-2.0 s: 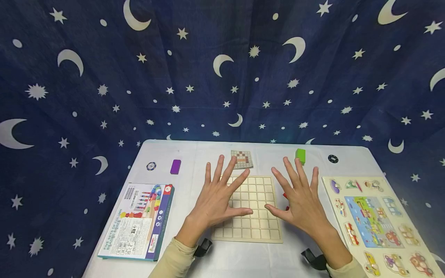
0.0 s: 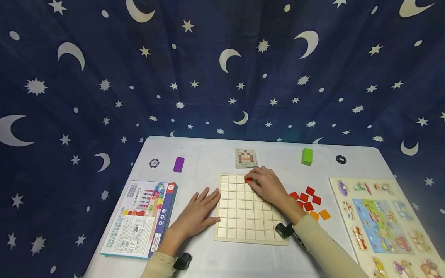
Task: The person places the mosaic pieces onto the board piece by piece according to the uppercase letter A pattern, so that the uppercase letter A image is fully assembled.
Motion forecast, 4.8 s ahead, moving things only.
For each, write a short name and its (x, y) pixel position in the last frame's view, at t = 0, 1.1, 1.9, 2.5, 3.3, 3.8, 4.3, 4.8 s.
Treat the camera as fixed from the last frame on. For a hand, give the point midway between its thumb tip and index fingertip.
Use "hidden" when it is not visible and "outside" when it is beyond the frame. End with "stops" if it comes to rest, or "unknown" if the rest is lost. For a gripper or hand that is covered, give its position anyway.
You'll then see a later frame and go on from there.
red square tile: (310, 191) (312, 189) (260, 186) stops
red square tile: (304, 198) (304, 198) (304, 198) (304, 198) (310, 194) (281, 191) (266, 195) (266, 195)
right hand: (248, 181) (313, 190) (260, 188) (263, 187) (310, 194) (282, 193) (266, 197) (305, 195)

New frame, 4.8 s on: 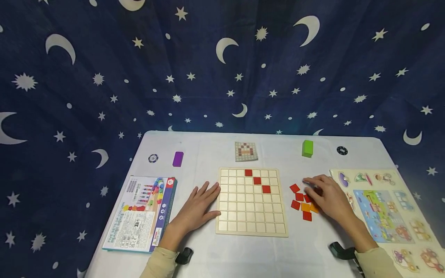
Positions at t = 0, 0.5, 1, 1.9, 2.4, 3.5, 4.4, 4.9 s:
red square tile: (317, 191) (317, 189) (274, 197) (267, 198) stops
red square tile: (295, 188) (295, 188) hidden hidden (297, 184) (269, 207) stops
red square tile: (300, 197) (300, 197) (300, 197) (300, 197) (300, 197) (300, 197) (300, 193) (278, 182)
right hand: (306, 188) (321, 193) (279, 198) (282, 192) (301, 185) (271, 211) (302, 194) (278, 184)

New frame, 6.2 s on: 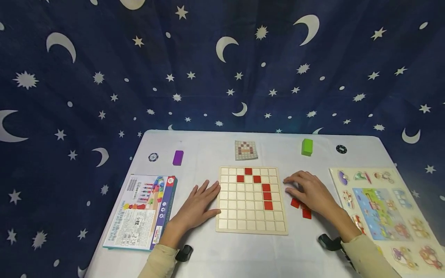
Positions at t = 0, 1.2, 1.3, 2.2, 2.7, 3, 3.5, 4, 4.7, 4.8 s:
red square tile: hidden (279, 182) (266, 182) (232, 186) stops
red square tile: (296, 203) (296, 203) (296, 203) (296, 203) (295, 202) (295, 201) (270, 191) (231, 194) stops
right hand: (287, 188) (279, 184) (266, 184) (233, 186) (279, 194) (294, 201) (269, 193) (229, 196) (235, 196) (234, 198)

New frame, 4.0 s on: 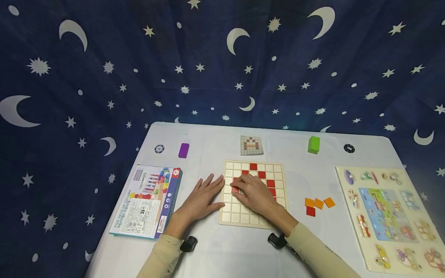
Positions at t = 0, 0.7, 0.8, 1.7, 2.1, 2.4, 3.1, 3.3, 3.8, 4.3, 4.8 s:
red square tile: (311, 212) (311, 212) (311, 212) (311, 211) (310, 213) (281, 202) (236, 198) stops
orange square tile: (309, 202) (309, 202) (309, 202) (309, 202) (309, 202) (309, 202) (309, 202) (309, 202) (309, 202) (305, 198) (250, 191)
right hand: (234, 191) (239, 191) (239, 193) (313, 214) (313, 217) (284, 205) (238, 202) (238, 202) (300, 197) (305, 199) (251, 192)

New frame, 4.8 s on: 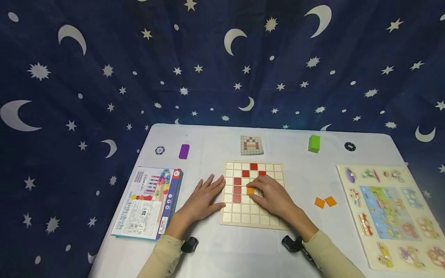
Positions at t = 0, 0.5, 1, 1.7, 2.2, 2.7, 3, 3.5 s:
orange square tile: (320, 202) (320, 202) (320, 202) (299, 193) (254, 190) stops
orange square tile: (330, 202) (330, 202) (330, 202) (330, 202) (330, 202) (330, 202) (330, 203) (290, 191)
right hand: (252, 192) (246, 192) (316, 198) (300, 196) (257, 193) (297, 195) (332, 207) (299, 195)

